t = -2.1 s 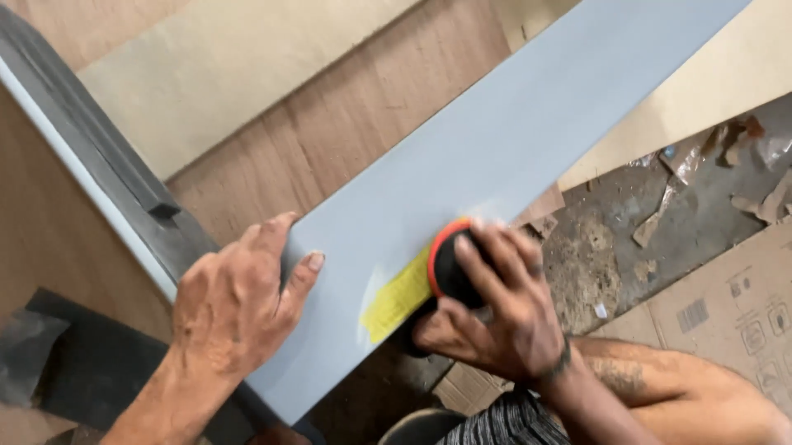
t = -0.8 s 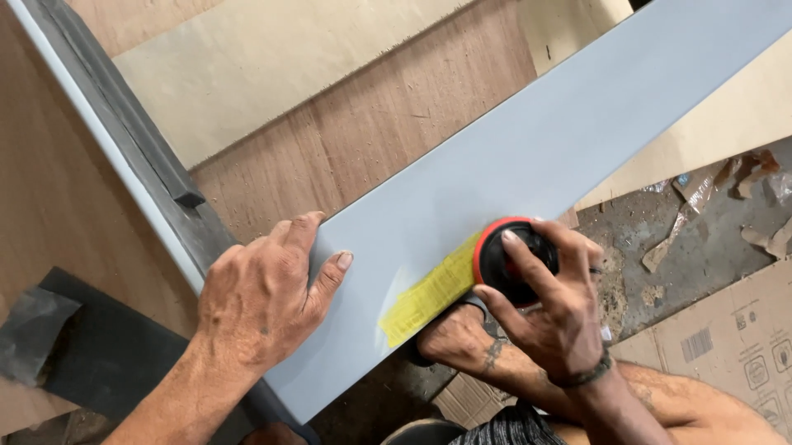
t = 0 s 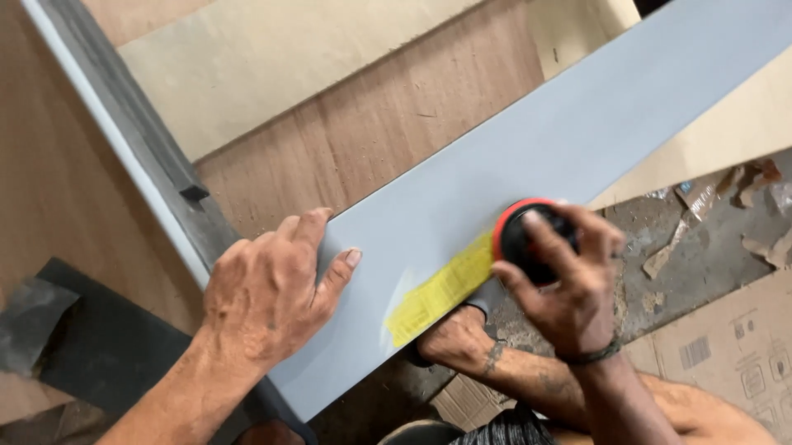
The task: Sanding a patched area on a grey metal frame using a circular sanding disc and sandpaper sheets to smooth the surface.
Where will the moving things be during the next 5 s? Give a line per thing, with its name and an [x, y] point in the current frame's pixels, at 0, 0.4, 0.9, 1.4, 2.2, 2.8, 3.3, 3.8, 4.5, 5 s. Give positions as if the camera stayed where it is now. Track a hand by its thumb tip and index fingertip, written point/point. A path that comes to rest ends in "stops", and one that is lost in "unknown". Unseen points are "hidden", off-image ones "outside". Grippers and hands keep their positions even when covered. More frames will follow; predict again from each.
round red and black sanding disc: [536, 242] [507, 250] [519, 237] [588, 220] [506, 296] [493, 272] [484, 294] [481, 299] [489, 289] [471, 296]
right hand: [491, 265]/[526, 215] [476, 277]/[509, 228] [478, 277]/[514, 225] [541, 250]/[581, 206] [488, 314]/[495, 273] [481, 296]/[486, 264] [468, 316]/[482, 274] [441, 326]/[482, 274] [437, 327]/[471, 280] [420, 339]/[453, 292]

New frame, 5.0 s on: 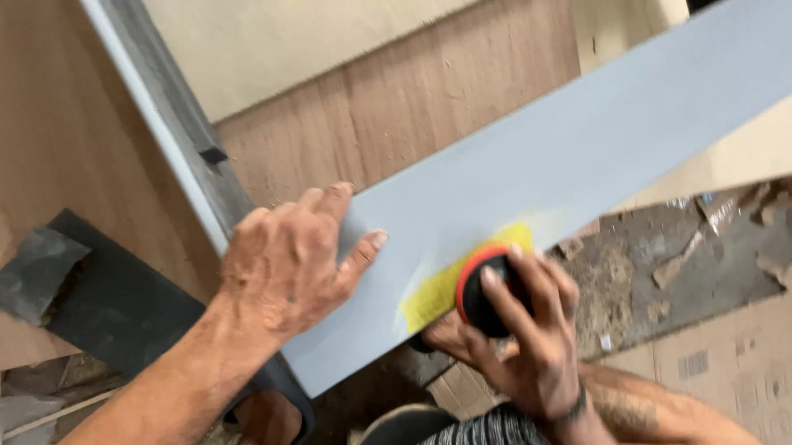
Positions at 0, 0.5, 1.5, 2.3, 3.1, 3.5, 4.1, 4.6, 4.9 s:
round red and black sanding disc: [494, 290] [457, 301] [420, 319] [489, 315] [520, 298] [525, 251] [546, 260] [474, 287] [475, 293]
right hand: [435, 329]/[477, 284] [421, 342]/[446, 298] [406, 357]/[424, 302] [456, 331]/[490, 284] [494, 318]/[518, 271] [498, 288]/[527, 240] [503, 297]/[537, 259] [423, 338]/[455, 307] [445, 339]/[466, 297]

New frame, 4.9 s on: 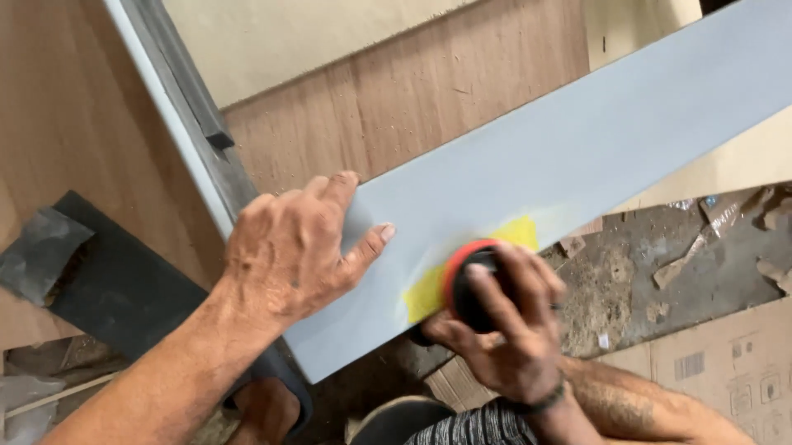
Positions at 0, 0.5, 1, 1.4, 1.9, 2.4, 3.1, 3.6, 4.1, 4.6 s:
round red and black sanding disc: [480, 286] [446, 298] [434, 312] [479, 283] [471, 277] [485, 283] [543, 272] [568, 232] [650, 223] outside
left hand: [389, 231]/[346, 184] [390, 231]/[342, 193] [396, 230]/[347, 193] [394, 230]/[346, 193] [393, 234]/[347, 190] [393, 232]/[348, 191] [394, 232]/[349, 185] [388, 232]/[351, 181] [403, 248]/[372, 157] [584, 332]/[613, 273]
right hand: [448, 331]/[471, 288] [419, 340]/[448, 289] [417, 342]/[439, 294] [445, 327]/[467, 279] [448, 317]/[471, 266] [469, 313]/[492, 265] [500, 299]/[533, 252] [523, 267]/[559, 222] [634, 246]/[674, 210] outside

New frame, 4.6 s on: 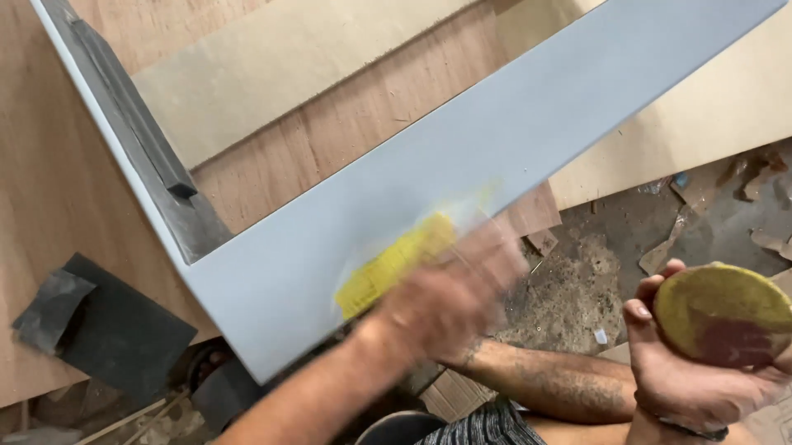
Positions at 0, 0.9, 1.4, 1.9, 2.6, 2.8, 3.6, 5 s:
round red and black sanding disc: [723, 315] [607, 322] [588, 322] [555, 310] [412, 291] [396, 303] [388, 310] [412, 291]
left hand: [497, 307]/[510, 249] [421, 299]/[441, 245] [356, 373]/[366, 308] [344, 383]/[367, 327] [293, 254]/[260, 205] stops
right hand: [787, 333]/[713, 273] [683, 326]/[589, 266] [658, 326]/[568, 266] [622, 316]/[538, 255] [380, 317]/[405, 269] [360, 332]/[392, 275] [361, 340]/[384, 281] [379, 320]/[402, 267]

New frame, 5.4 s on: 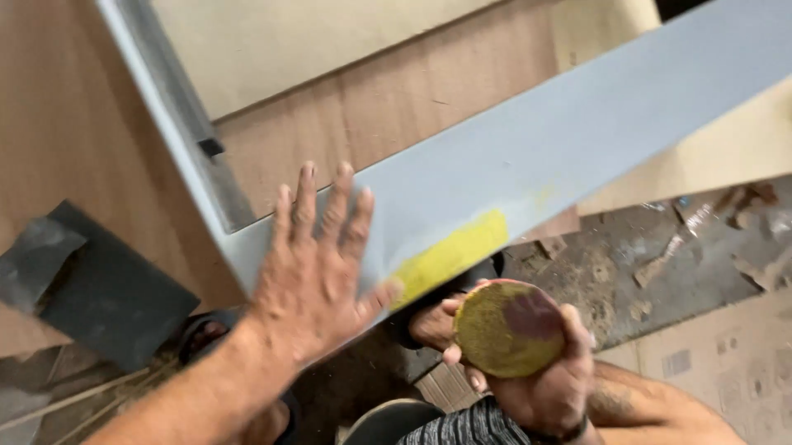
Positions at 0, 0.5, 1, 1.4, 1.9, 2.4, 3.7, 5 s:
round red and black sanding disc: [509, 329] [509, 323] [500, 345] [564, 363] [513, 285] [521, 255] [526, 262] [506, 246]
left hand: [407, 296]/[376, 197] [498, 391]/[497, 312] [476, 399]/[521, 347] [497, 308]/[480, 202] [404, 265]/[396, 184] [377, 233]/[353, 154] stops
right hand: [566, 315]/[479, 290] [577, 327]/[516, 294] [560, 362]/[495, 327] [619, 391]/[552, 316] [475, 318]/[513, 262] [479, 285]/[519, 233] [483, 289]/[523, 239] [465, 285]/[502, 234]

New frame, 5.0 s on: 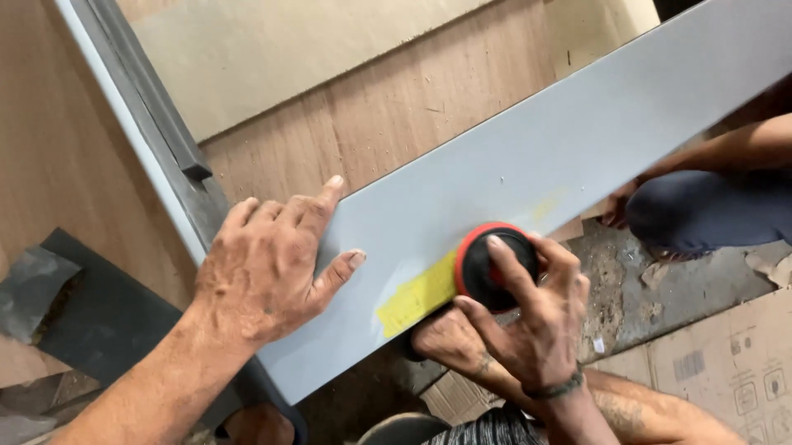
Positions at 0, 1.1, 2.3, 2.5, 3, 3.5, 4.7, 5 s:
round red and black sanding disc: [497, 267] [436, 300] [433, 305] [400, 306] [398, 330] [442, 307] [493, 286] [469, 298]
right hand: [457, 307]/[493, 255] [403, 350]/[432, 291] [384, 352]/[413, 298] [376, 362]/[395, 295] [375, 366]/[392, 305] [394, 350]/[420, 291] [456, 319]/[480, 262] [424, 329]/[456, 275]

